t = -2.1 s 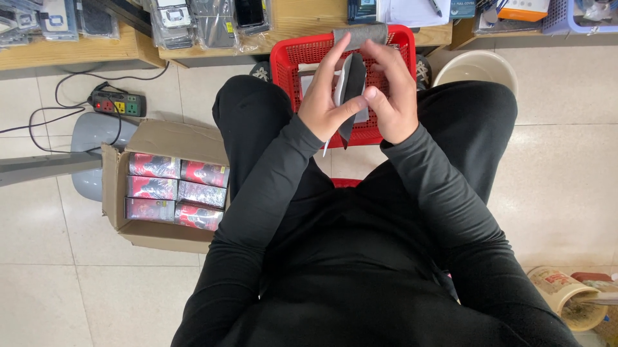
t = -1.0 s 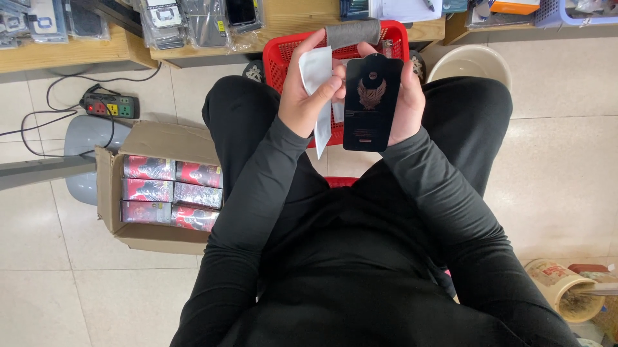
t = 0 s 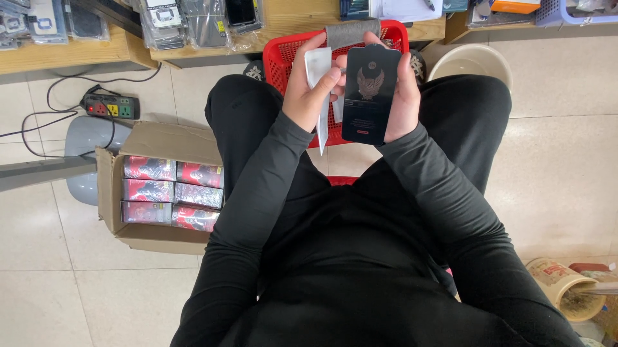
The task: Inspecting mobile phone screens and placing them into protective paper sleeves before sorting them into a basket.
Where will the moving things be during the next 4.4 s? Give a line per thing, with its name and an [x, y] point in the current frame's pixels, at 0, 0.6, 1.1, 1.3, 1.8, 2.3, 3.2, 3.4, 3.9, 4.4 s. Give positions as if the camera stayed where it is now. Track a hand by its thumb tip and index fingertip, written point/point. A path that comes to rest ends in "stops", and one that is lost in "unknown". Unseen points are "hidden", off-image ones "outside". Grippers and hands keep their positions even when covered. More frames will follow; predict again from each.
black screen protector with eagle print: [370, 95] [367, 88] [343, 80] [329, 78] [328, 79] [328, 79] [328, 82] [328, 81] [329, 88] [329, 87]
plain white paper sleeve: [321, 96] [325, 88] [329, 136] [329, 142] [328, 144] [329, 144] [328, 148] stops
left hand: [338, 70]/[326, 39] [352, 85]/[333, 38] [332, 82]/[345, 40] [303, 67]/[354, 62] [297, 67]/[354, 65] [299, 66]/[355, 64] [296, 67]/[355, 72] [295, 66]/[353, 73] [297, 73]/[355, 83] [296, 73]/[354, 82]
right hand: [406, 56]/[364, 34] [395, 64]/[380, 24] [388, 64]/[379, 26] [384, 57]/[363, 46] [363, 70]/[350, 77] [359, 72]/[351, 88] [359, 80]/[352, 102] [362, 80]/[352, 82] [363, 85]/[349, 81] [362, 85]/[349, 84]

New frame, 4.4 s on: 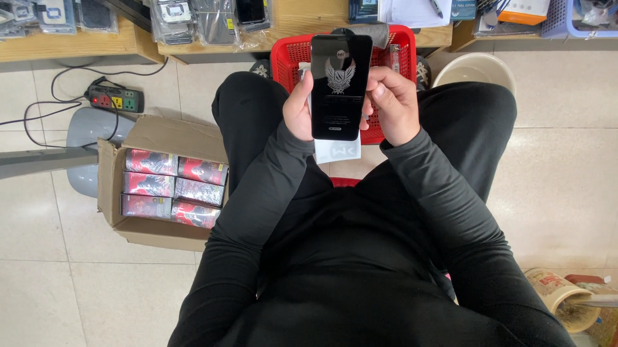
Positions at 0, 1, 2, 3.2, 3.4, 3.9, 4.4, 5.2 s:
black screen protector with eagle print: [340, 87] [357, 81] [386, 91] [421, 61] [416, 62] [409, 62] [396, 68] [372, 64]
plain white paper sleeve: [338, 149] [324, 153] [351, 98] [351, 103] [347, 92] [347, 92] [348, 92] [348, 108]
left hand: [309, 71]/[366, 83] [365, 82]/[375, 64] [360, 91]/[343, 96] [357, 84]/[355, 80] [358, 86]/[356, 84] [358, 86]/[355, 85] [361, 87]/[359, 84] [359, 85]/[341, 99]
right hand: [373, 85]/[360, 84] [365, 71]/[375, 38] [412, 65]/[394, 35] [469, 47]/[449, 26] [462, 45]/[451, 29] [454, 43]/[443, 34] [447, 43]/[452, 28] [372, 69]/[398, 26]

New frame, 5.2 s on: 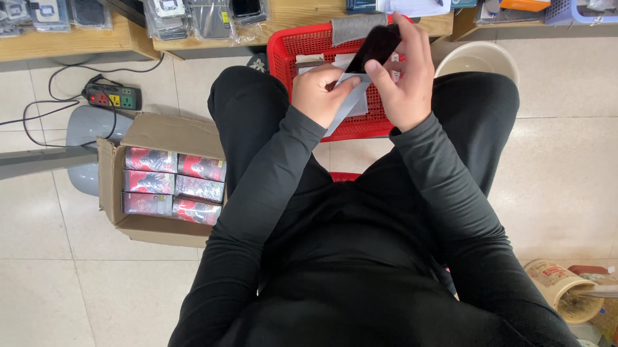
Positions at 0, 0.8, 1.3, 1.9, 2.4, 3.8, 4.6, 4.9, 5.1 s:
plain white paper sleeve: [346, 102] [345, 111] [343, 110] [349, 103] hidden [344, 111] [323, 61] [305, 63] [315, 56]
left hand: [357, 78]/[339, 92] [346, 71]/[345, 78] [346, 70]/[347, 77] [352, 75]/[353, 68] [285, 33]/[296, 35] [345, 68]/[350, 70] [286, 35]/[297, 25] [381, 116]/[381, 105] [387, 132]/[388, 117]
right hand: [370, 61]/[396, 15] [344, 98]/[346, 69] [349, 89]/[350, 72] [361, 76]/[360, 57] [324, 130]/[327, 144] [365, 64]/[364, 70] [337, 72]/[331, 69] [326, 87]/[328, 88] [330, 91]/[334, 91]

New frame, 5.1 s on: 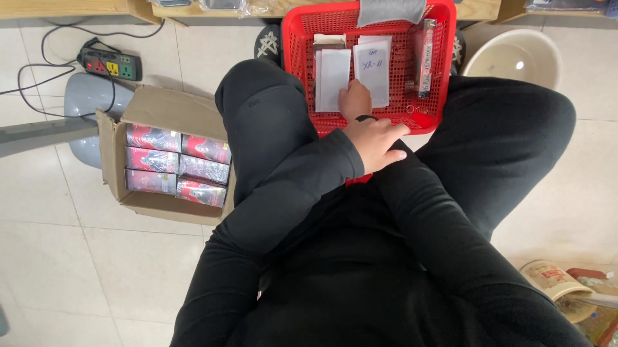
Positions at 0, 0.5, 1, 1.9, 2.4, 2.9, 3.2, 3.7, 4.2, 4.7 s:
plain white paper sleeve: [333, 80] [332, 67] [326, 74] [340, 109] stops
white paper sleeve marked XR-11: [373, 72] [373, 72] [373, 72] [372, 79] [384, 143] [369, 195] [394, 209] [375, 187] [378, 186] [403, 204]
black screen protector with eagle print: hidden hidden hidden hidden hidden hidden hidden [366, 40] [351, 25] [409, 67]
left hand: [405, 152]/[407, 134] [400, 153]/[402, 131] [394, 154]/[396, 133] [391, 138]/[389, 117] [334, 66]/[343, 35] [314, 82]/[378, 77] [334, 89]/[390, 100] [331, 80]/[387, 101] [317, 83]/[377, 79] [374, 126]/[407, 106]
right hand: [343, 91]/[347, 90] [319, 104]/[327, 74] [321, 111]/[310, 95] [355, 90]/[378, 79] [364, 104]/[362, 99] [341, 150]/[347, 166] [345, 160]/[352, 168] [356, 151]/[351, 143] [356, 140]/[348, 141] [425, 48]/[409, 55]

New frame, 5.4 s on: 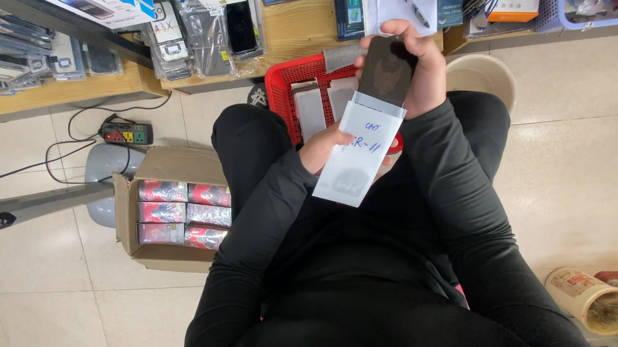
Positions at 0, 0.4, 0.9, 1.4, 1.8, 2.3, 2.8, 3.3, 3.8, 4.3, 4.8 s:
white paper sleeve marked XR-11: [358, 150] [358, 153] [342, 168] [336, 177] [329, 169] [296, 158] [323, 168] [317, 165] [290, 165] [301, 165] [322, 171]
black screen protector with eagle print: [386, 73] [421, 57] [356, 102] [338, 123] [324, 112] [287, 96] [317, 112] [306, 108] [284, 98] [296, 104] [320, 114]
left hand: [355, 137]/[376, 123] [355, 147]/[392, 127] [333, 107]/[381, 113] [317, 99]/[363, 100] [298, 90]/[339, 81] [255, 83]/[294, 63] [294, 93]/[331, 83] [280, 88]/[304, 57] [252, 82]/[276, 46] [261, 81]/[292, 53] [294, 88]/[339, 88]
right hand: [406, 38]/[385, 32] [478, 1]/[438, 2] [383, 47]/[348, 44] [371, 68]/[330, 61] [339, 100]/[325, 56] [308, 182]/[284, 147] [328, 132]/[306, 95] [334, 130]/[323, 75] [295, 184]/[268, 155] [305, 163]/[280, 132] [347, 102]/[335, 54]

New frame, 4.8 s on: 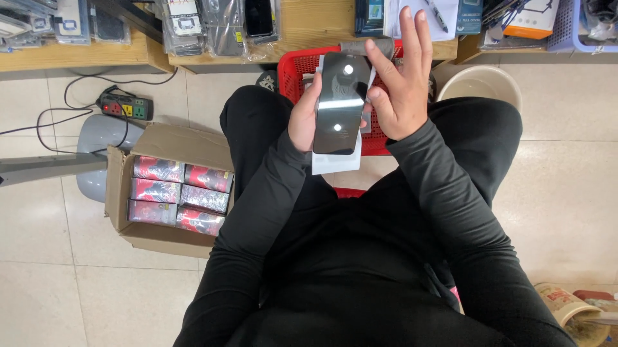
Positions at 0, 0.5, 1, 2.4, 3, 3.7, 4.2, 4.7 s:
white paper sleeve marked XR-11: [336, 161] [306, 149] [338, 165] [333, 148] [314, 139] [313, 136] [314, 129] [318, 134]
black screen protector with eagle print: [341, 103] [308, 80] [350, 115] [322, 89] [296, 77] [294, 75] [293, 75] [313, 83]
left hand: [319, 73]/[364, 79] [276, 59]/[327, 62] [337, 87]/[356, 83] [293, 66]/[335, 64] [266, 54]/[315, 48] [257, 58]/[269, 27] [254, 60]/[270, 30] [284, 61]/[291, 34]
right hand: [373, 93]/[367, 42] [308, 164]/[286, 127] [358, 113]/[350, 61] [355, 109]/[343, 60] [338, 143]/[323, 97] [333, 159]/[315, 118] [346, 151]/[329, 108] [339, 172]/[316, 134]

